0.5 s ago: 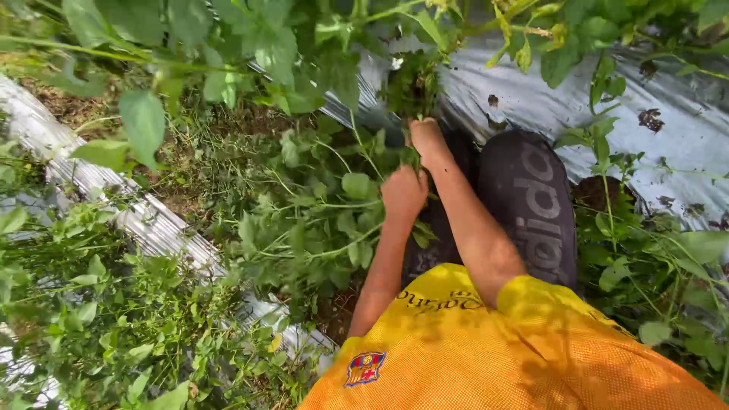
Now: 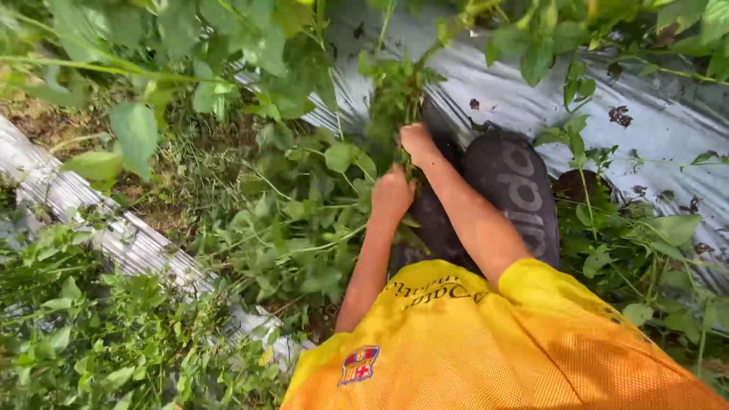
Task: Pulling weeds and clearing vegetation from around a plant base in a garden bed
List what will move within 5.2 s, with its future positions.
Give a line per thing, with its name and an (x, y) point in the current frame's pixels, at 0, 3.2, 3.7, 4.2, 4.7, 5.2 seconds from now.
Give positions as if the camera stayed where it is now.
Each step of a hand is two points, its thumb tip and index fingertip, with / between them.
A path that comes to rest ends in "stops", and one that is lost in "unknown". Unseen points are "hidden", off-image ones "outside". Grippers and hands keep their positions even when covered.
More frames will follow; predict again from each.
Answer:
small weed clump with roots: hidden hidden hidden hidden (418, 121) (458, 108)
left hand: (412, 182)/(395, 167) (388, 38)/(394, 26) (387, 35)/(391, 20) (397, 44)/(393, 15) (406, 76)/(401, 45) (433, 150)/(411, 124)
right hand: (386, 106)/(391, 103) (421, 100)/(419, 97) (404, 72)/(401, 58) (402, 64)/(409, 73) (425, 122)/(424, 120) (460, 94)/(455, 107)

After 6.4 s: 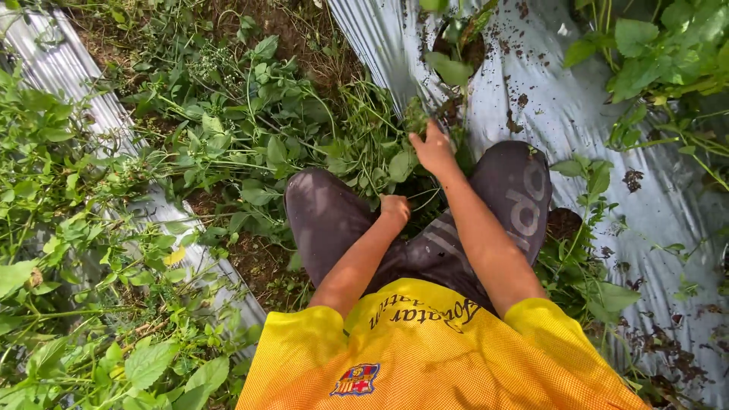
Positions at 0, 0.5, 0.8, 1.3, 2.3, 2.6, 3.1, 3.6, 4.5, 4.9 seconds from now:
long-stemmed broadleaf weed: (447, 97) (487, 144) (517, 130) (514, 128) (496, 154) (485, 161) (414, 125) (419, 111) (380, 178) (379, 178)
left hand: (402, 208)/(403, 209) (396, 211)/(395, 210) (435, 176)/(440, 175) (427, 149)/(435, 134) (393, 193)/(391, 176) (383, 200)/(380, 190) (361, 182)/(361, 166) (404, 171)/(390, 153) (370, 199)/(348, 186) (387, 217)/(371, 206)
right hand: (411, 132)/(429, 124) (435, 102)/(440, 100) (455, 75)/(461, 64) (454, 73)/(455, 78) (397, 220)/(405, 218) (394, 216)/(396, 218) (367, 224)/(369, 220) (371, 224)/(375, 222) (376, 216)/(368, 205) (380, 198)/(375, 192)

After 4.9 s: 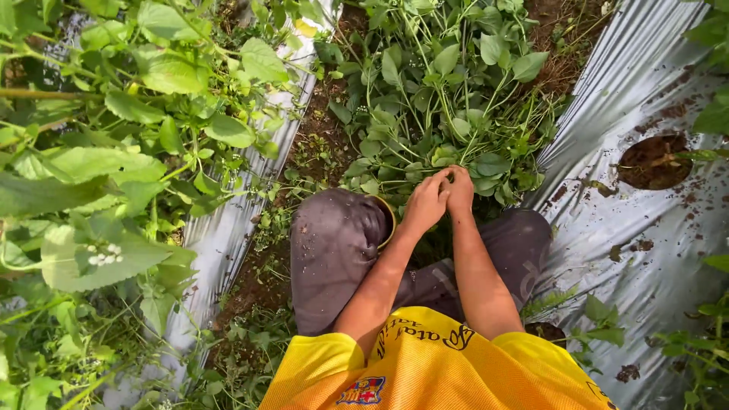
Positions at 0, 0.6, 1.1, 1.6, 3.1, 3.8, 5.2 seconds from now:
left hand: (447, 194)/(448, 174) (439, 209)/(436, 190) (425, 206)/(417, 187) (377, 224)/(372, 207) (200, 284)/(178, 281) (216, 284)/(185, 278) (171, 227)/(162, 227)
right hand: (443, 179)/(445, 171) (445, 169)/(443, 165) (445, 166)/(442, 163) (439, 183)/(439, 175) (223, 274)/(218, 275) (176, 230)/(171, 229) (136, 207)/(162, 194)

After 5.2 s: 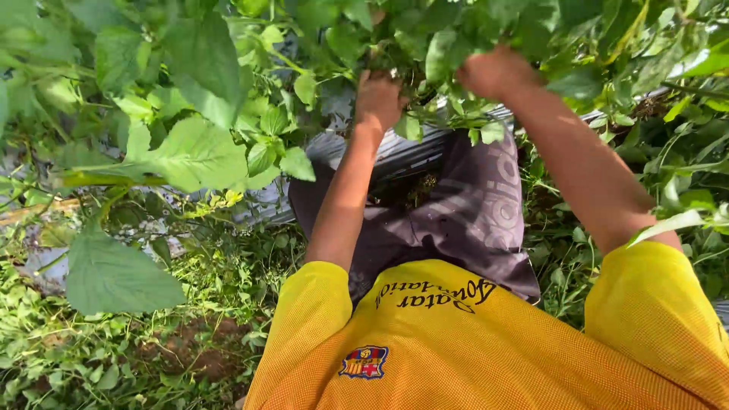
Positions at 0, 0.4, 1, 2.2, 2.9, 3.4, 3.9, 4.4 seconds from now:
tall branching weed with roots: (416, 68) (416, 68) (416, 68) (339, 184) (337, 203) (350, 210) (435, 208) (558, 229)
left hand: (408, 103)/(396, 91) (389, 134)/(380, 116) (387, 119)/(383, 95) (404, 130)/(410, 145) (411, 157)/(411, 154) (414, 155)/(406, 137) (416, 225)/(414, 181) (525, 192)/(547, 191)
right hand: (454, 74)/(480, 85) (529, 59)/(490, 63) (444, 125)/(435, 107) (423, 140)/(429, 162) (399, 122)/(396, 129) (405, 105)/(408, 118) (501, 124)/(498, 143) (645, 220)/(644, 237)

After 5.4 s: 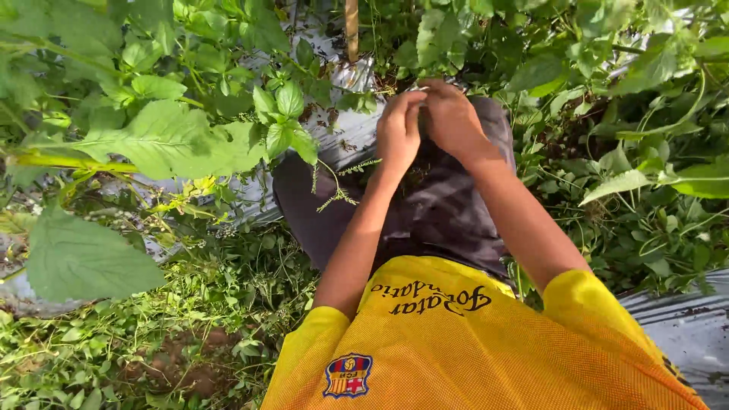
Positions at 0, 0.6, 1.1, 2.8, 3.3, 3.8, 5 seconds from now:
thin weed with round leaves: hidden (489, 104) (523, 153) (486, 183) (486, 176) (493, 165) (514, 170)
left hand: (412, 109)/(422, 95) (444, 7)/outside (413, 1)/outside (420, 57)/(447, 54) (423, 93)/(416, 106) (427, 102)/(417, 115) (398, 145)/(400, 137)
right hand: (432, 110)/(423, 94) (443, 92)/(449, 79) (456, 73)/(436, 63) (421, 88)/(421, 85) (433, 121)/(430, 125) (430, 127)/(427, 132) (433, 103)/(439, 117)

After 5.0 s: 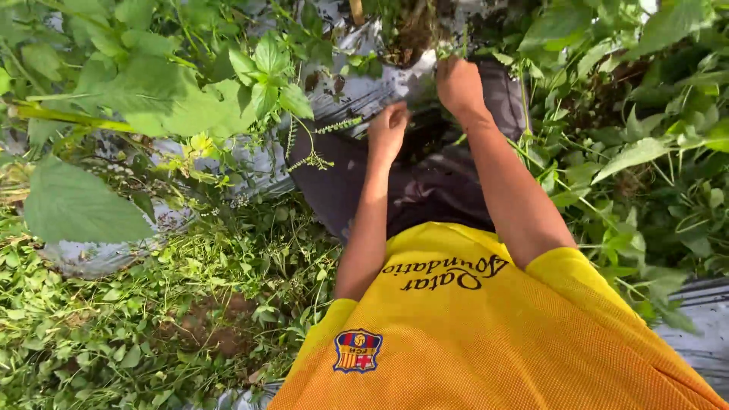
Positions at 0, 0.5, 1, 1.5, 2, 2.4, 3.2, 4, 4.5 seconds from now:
thin weed with round leaves: (530, 142) (523, 92) hidden hidden hidden hidden hidden hidden hidden
bunch of grassy weeds: hidden (392, 12) (392, 12) outside outside (415, 62) (426, 125) (420, 127) (403, 121)
left hand: (405, 119)/(408, 111) (391, 104)/(396, 95) (383, 78)/(387, 67) (394, 23)/outside (392, 0)/outside (403, 45)/(399, 40) (403, 42)/(385, 25) (417, 144)/(420, 137) (401, 130)/(400, 119)
right hand: (443, 74)/(449, 88) (499, 121)/(496, 120) (398, 35)/(400, 5) (392, 17)/(392, 16) (400, 7)/(397, 18) (401, 98)/(401, 108) (413, 181)/(418, 180) (396, 39)/(400, 27) (389, 33)/(388, 44)

